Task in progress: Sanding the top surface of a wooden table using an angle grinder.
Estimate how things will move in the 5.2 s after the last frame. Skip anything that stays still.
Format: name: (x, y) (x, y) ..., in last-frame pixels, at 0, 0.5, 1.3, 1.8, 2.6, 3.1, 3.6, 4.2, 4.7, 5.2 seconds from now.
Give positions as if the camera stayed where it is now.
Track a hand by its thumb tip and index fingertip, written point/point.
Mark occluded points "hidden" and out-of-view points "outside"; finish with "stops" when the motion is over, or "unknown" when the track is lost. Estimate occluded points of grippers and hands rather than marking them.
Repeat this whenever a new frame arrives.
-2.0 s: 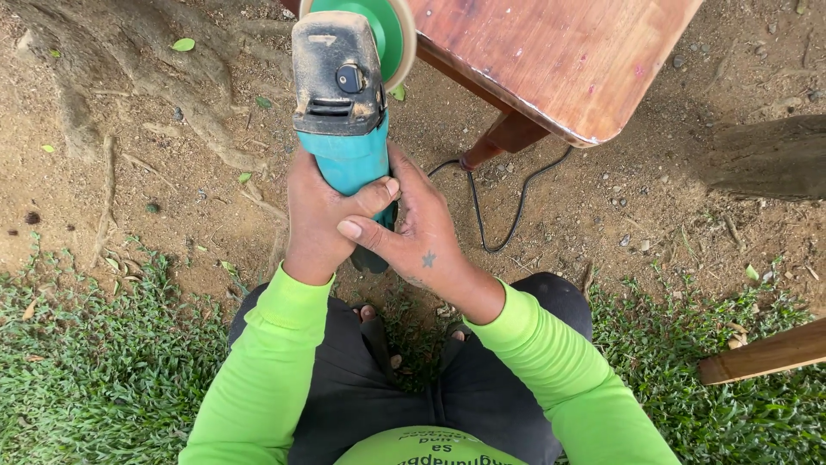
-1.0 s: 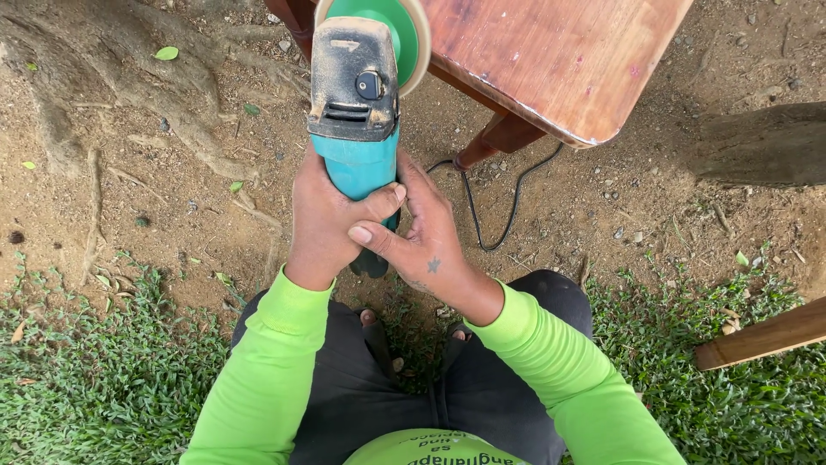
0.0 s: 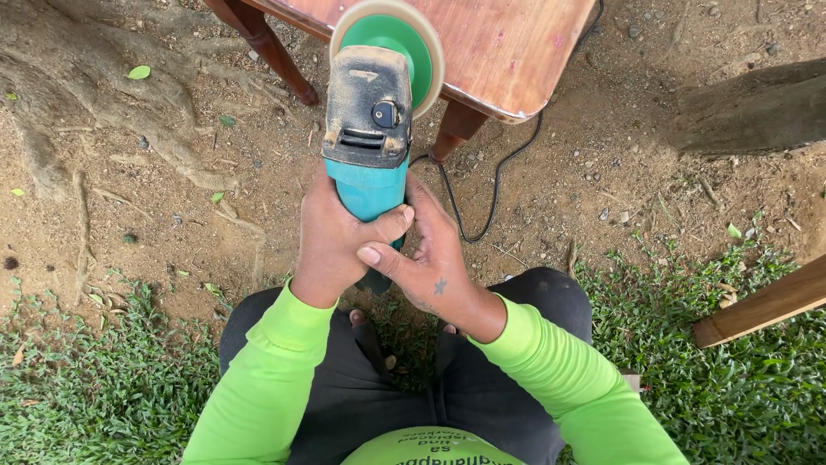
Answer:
teal angle grinder with green sanding disc: (369, 142) (438, 168) (286, 118) (274, 95) (285, 87) (301, 96) (311, 108) (280, 103) (304, 117) (365, 125)
left hand: (408, 210)/(372, 158) (459, 233)/(425, 185) (337, 187)/(303, 133) (330, 172)/(292, 121) (337, 166)/(300, 107) (349, 176)/(315, 118) (363, 183)/(325, 128) (338, 171)/(294, 114) (359, 184)/(320, 130) (403, 193)/(369, 141)
right hand: (363, 252)/(389, 160) (431, 269)/(433, 190) (294, 244)/(323, 143) (283, 227)/(307, 128) (291, 212)/(320, 118) (304, 221)/(328, 128) (323, 233)/(351, 134) (291, 228)/(322, 122) (313, 237)/(332, 129) (366, 233)/(379, 134)

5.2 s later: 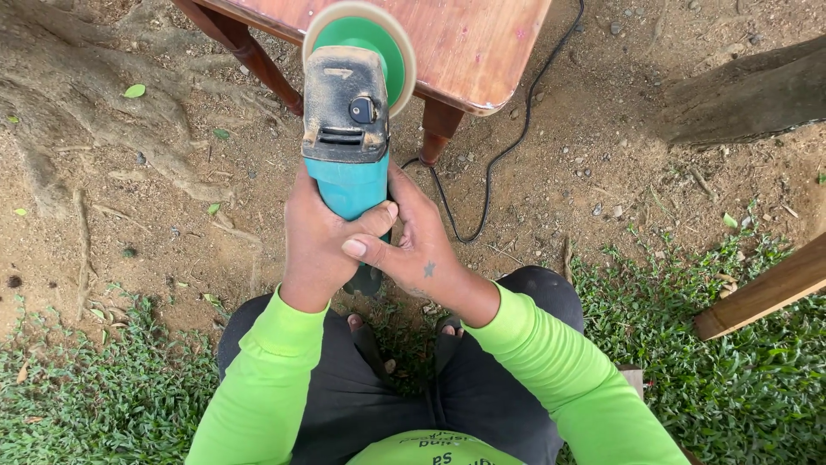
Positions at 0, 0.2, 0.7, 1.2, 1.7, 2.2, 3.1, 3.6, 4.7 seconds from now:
teal angle grinder with green sanding disc: (348, 139) (331, 136) (328, 137) (339, 140) (375, 149) (435, 158) (186, 222) (127, 186) (338, 223)
left hand: (389, 205)/(355, 155) (375, 203)/(342, 148) (373, 201)/(341, 147) (381, 202)/(346, 150) (413, 211)/(379, 162) (468, 220)/(424, 173) (297, 249)/(224, 206) (235, 218)/(179, 183) (420, 266)/(364, 244)
right hand: (349, 246)/(364, 148) (331, 244)/(350, 143) (327, 243)/(348, 145) (337, 243)/(359, 145) (372, 251)/(385, 158) (443, 254)/(437, 168) (448, 131)/(476, 100) (551, 87)/(522, 84) (412, 338)/(363, 240)

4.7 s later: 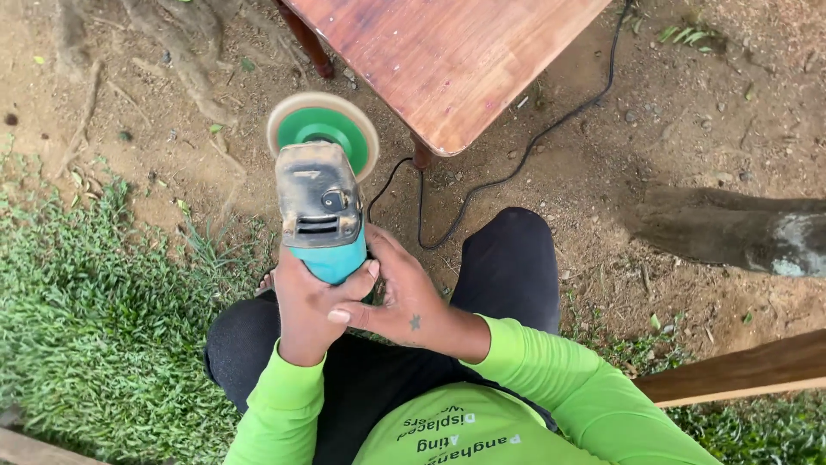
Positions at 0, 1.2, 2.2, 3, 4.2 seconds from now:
teal angle grinder with green sanding disc: (323, 204) (250, 217) (363, 214) (388, 201) (348, 227)
left hand: (372, 264)/(338, 228) (325, 255)/(283, 227) (410, 266)/(367, 236) (428, 255)/(383, 227) (414, 269)/(383, 233)
right hand: (337, 316)/(338, 225) (390, 160)/(428, 122) (382, 315)/(384, 229) (392, 279)/(401, 219) (430, 292)/(436, 217)

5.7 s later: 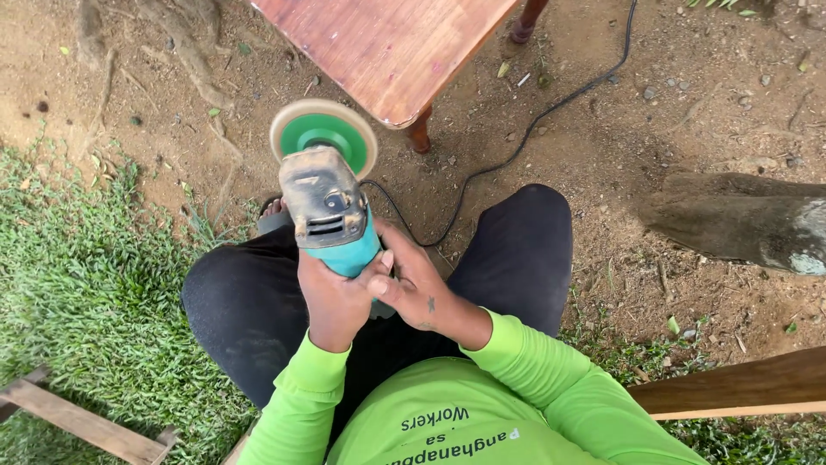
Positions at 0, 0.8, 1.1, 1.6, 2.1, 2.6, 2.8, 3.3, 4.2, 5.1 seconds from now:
teal angle grinder with green sanding disc: (327, 200) (342, 190) (342, 191) (345, 193) (349, 193) (353, 191) (354, 191) (330, 218) (348, 216) (367, 198)
left hand: (387, 251)/(344, 215) (392, 247)/(349, 211) (392, 248)/(350, 213) (395, 251)/(355, 215) (397, 251)/(361, 216) (400, 249)/(363, 213) (403, 249)/(364, 213) (396, 266)/(364, 238) (417, 271)/(372, 229) (425, 261)/(374, 213)
right hand: (371, 274)/(354, 219) (358, 281)/(355, 218) (359, 282)/(356, 217) (360, 285)/(360, 217) (361, 287)/(365, 213) (364, 285)/(367, 211) (365, 284)/(366, 214) (357, 303)/(353, 229) (367, 285)/(361, 233) (379, 266)/(377, 215)

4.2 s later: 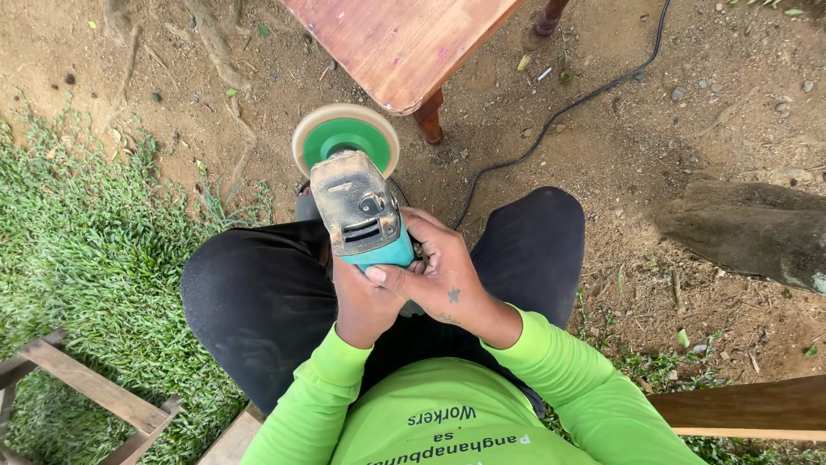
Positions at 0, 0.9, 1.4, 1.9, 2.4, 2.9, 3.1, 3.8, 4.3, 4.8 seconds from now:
teal angle grinder with green sanding disc: (357, 200) (378, 183) (376, 182) (364, 220) (387, 220) (416, 237) (429, 242) (431, 236) (440, 231) (433, 239)
left hand: (425, 262)/(382, 215) (434, 252)/(385, 199) (431, 250)/(382, 200) (428, 275)/(373, 228) (443, 277)/(403, 233) (462, 294)/(416, 245) (469, 303)/(428, 250) (467, 295)/(425, 246) (472, 295)/(432, 249) (472, 302)/(427, 242)
right hand: (372, 273)/(370, 219) (386, 255)/(388, 202) (385, 253)/(386, 206) (385, 291)/(379, 230) (394, 299)/(394, 234) (403, 304)/(416, 257) (411, 301)/(426, 258) (411, 298)/(424, 251) (419, 297)/(432, 250) (423, 305)/(438, 255)

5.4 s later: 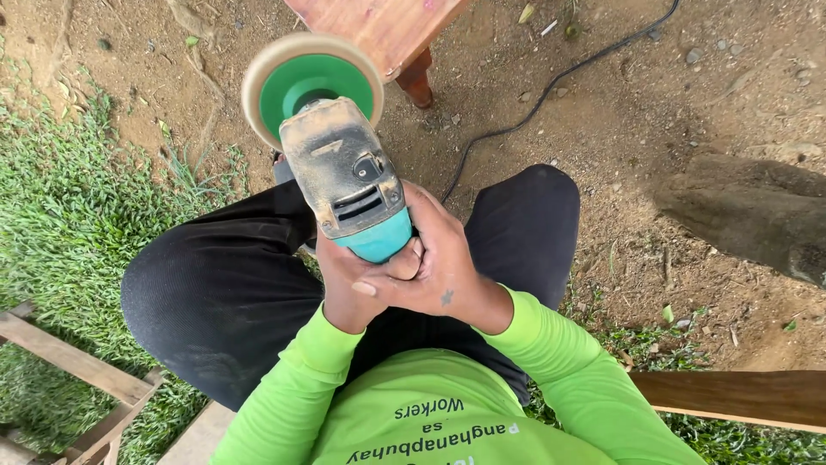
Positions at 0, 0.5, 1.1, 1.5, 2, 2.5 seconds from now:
teal angle grinder with green sanding disc: (342, 161) (346, 159) (356, 160) (357, 165) (373, 164) (363, 170)
left hand: (421, 241)/(394, 203) (424, 238)/(393, 197) (426, 236)/(379, 187) (428, 239)/(382, 192) stops
right hand: (358, 285)/(377, 178) (366, 278)/(384, 176) (368, 271)/(379, 184) (369, 272)/(383, 185) (380, 266)/(390, 191) (378, 269)/(389, 189)

